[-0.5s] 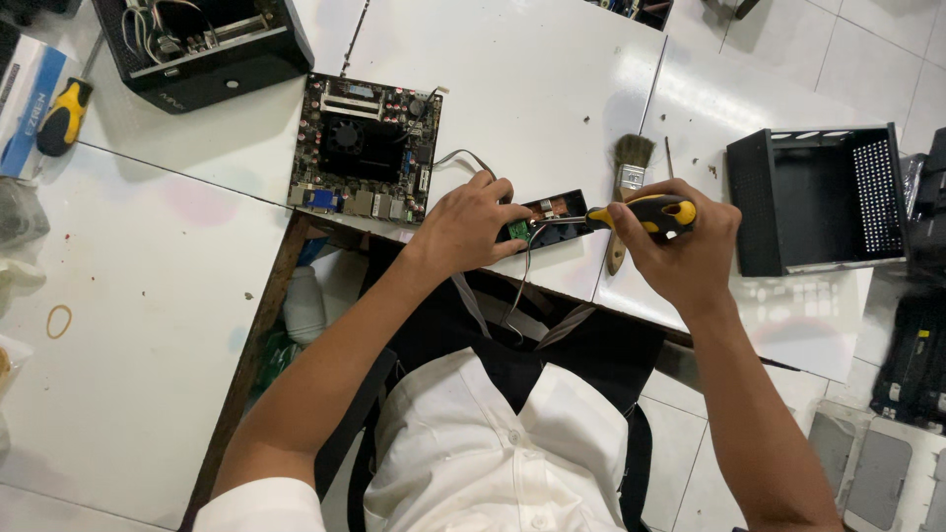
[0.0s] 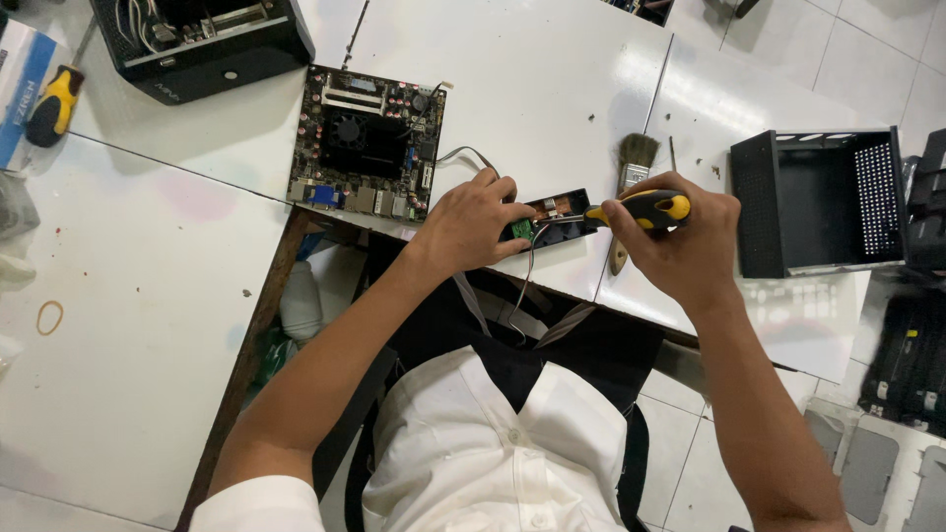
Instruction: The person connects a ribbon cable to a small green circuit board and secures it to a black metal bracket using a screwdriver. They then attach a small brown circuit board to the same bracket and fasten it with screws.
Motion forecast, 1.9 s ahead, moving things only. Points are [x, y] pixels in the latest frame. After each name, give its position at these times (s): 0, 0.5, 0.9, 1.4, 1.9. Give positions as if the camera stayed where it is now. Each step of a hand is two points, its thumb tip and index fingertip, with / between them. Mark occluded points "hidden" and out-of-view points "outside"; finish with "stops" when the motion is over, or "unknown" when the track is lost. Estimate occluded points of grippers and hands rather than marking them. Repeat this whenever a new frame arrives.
yellow and black screwdriver: [633, 211] [602, 182] [588, 190] [587, 191] [581, 195]
right hand: [606, 203]/[627, 199] [580, 182]/[588, 154] [582, 179]/[584, 182] [576, 201]/[587, 173] [560, 199]/[578, 191]

